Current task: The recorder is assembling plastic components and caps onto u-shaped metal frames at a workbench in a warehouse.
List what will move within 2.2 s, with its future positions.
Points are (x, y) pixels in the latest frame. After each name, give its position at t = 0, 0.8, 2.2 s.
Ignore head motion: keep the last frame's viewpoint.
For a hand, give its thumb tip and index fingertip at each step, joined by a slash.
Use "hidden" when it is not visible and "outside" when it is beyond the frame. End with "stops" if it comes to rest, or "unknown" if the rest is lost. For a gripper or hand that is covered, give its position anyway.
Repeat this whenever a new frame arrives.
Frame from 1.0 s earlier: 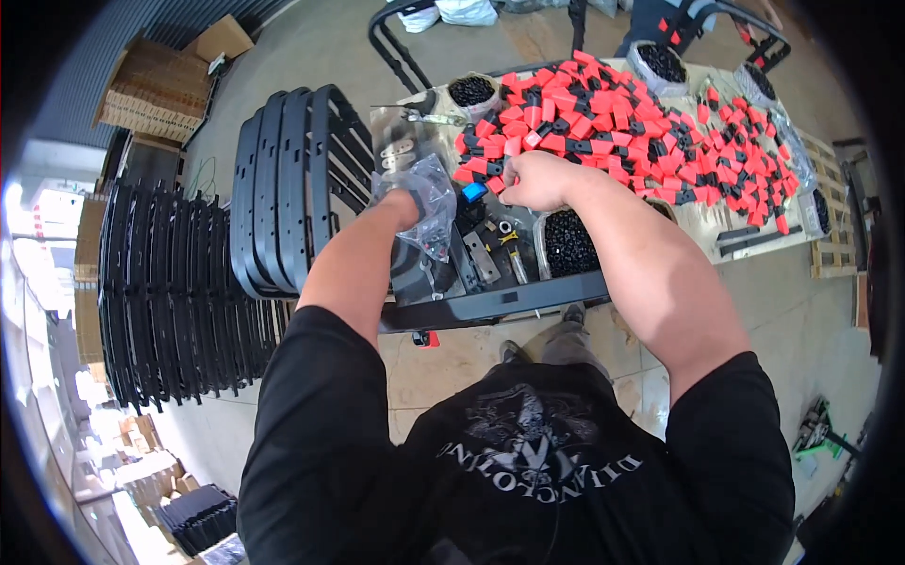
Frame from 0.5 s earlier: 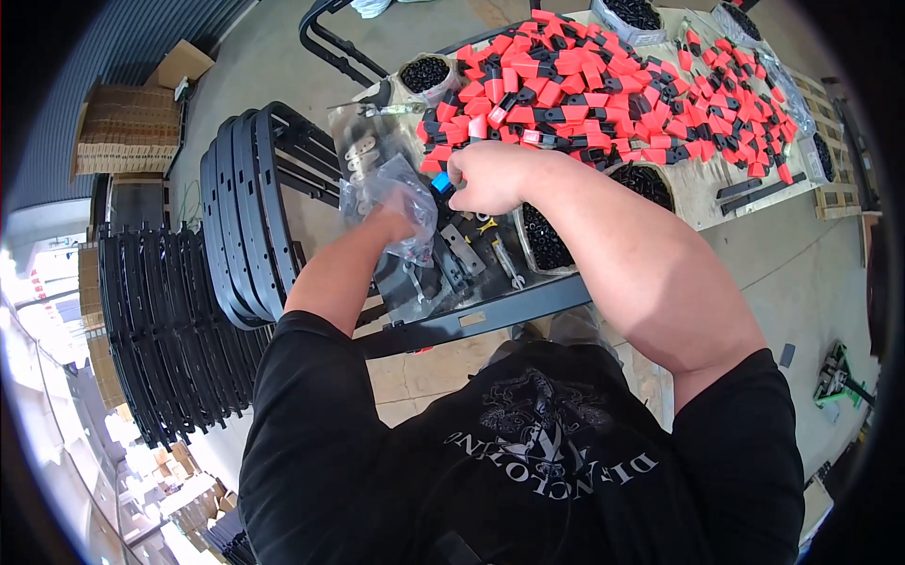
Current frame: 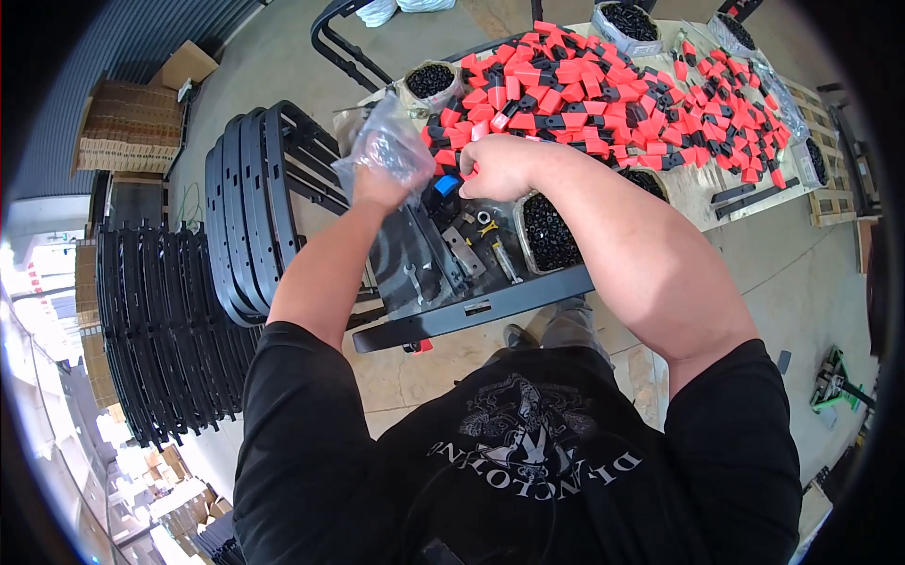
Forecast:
clear plastic bag: (386, 148) (335, 107) (385, 208)
left hand: (426, 175)/(376, 133) (391, 102)/(324, 79) (367, 208)/(364, 204)
right hand: (467, 197)/(472, 177) (462, 171)/(470, 138) (467, 157)/(475, 126)

